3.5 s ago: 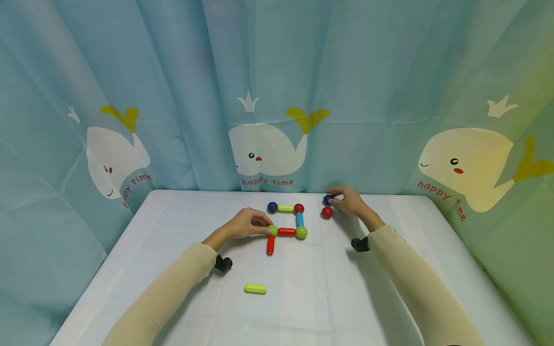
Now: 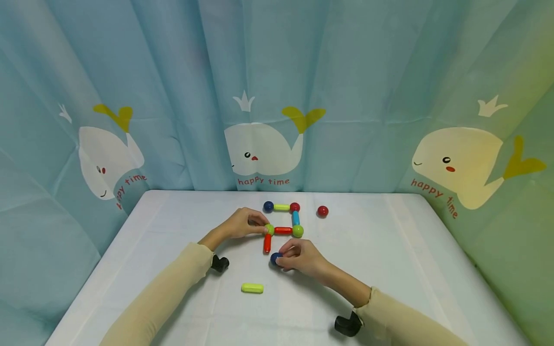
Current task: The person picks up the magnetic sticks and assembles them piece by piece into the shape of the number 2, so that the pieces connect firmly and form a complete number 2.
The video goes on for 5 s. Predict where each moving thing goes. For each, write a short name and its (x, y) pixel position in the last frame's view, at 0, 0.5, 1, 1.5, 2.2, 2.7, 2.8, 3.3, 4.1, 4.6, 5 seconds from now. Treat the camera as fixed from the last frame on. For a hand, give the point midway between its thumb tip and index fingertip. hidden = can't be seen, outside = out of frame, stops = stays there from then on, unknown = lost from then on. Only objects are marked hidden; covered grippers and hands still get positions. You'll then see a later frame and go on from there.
right hand: (289, 257) (282, 256) (280, 256) (280, 258) (279, 257) (280, 257) (281, 257) (283, 263) (263, 288) stops

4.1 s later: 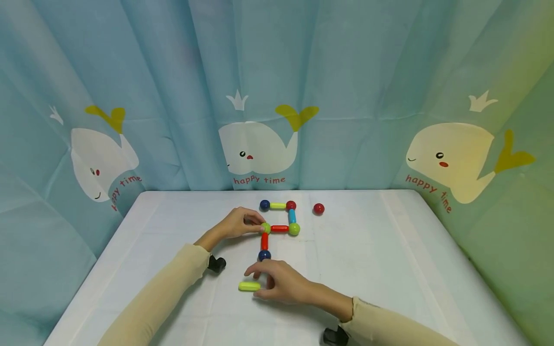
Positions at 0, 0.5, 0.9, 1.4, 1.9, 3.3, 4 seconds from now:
yellow-green magnetic stick: (249, 286) (250, 286) (251, 286) (267, 274) (294, 256) (281, 256) (279, 257)
right hand: (260, 286) (259, 288) (260, 289) (277, 276) (304, 259) (291, 257) (289, 260)

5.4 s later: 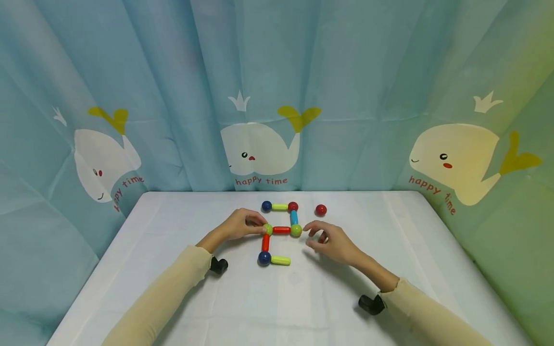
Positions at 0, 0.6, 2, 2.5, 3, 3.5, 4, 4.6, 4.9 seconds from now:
red magnetic ball: (321, 210) (321, 210) (321, 210) (322, 211) (324, 219) (321, 233) (310, 248) (303, 259) (303, 259)
right hand: (317, 238) (337, 215) (330, 210) (331, 211) (335, 220) (332, 235) (322, 252) (314, 262) (315, 262)

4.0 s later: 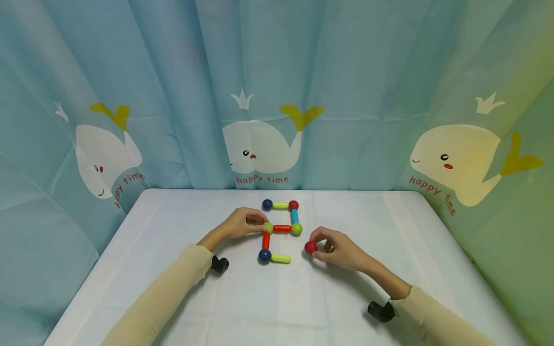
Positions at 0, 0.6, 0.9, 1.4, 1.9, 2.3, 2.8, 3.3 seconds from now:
red magnetic ball: (311, 247) (304, 257) stops
left hand: (278, 227) (278, 227) (278, 226) (278, 224) (287, 240) (293, 257) stops
right hand: (322, 251) (315, 260) stops

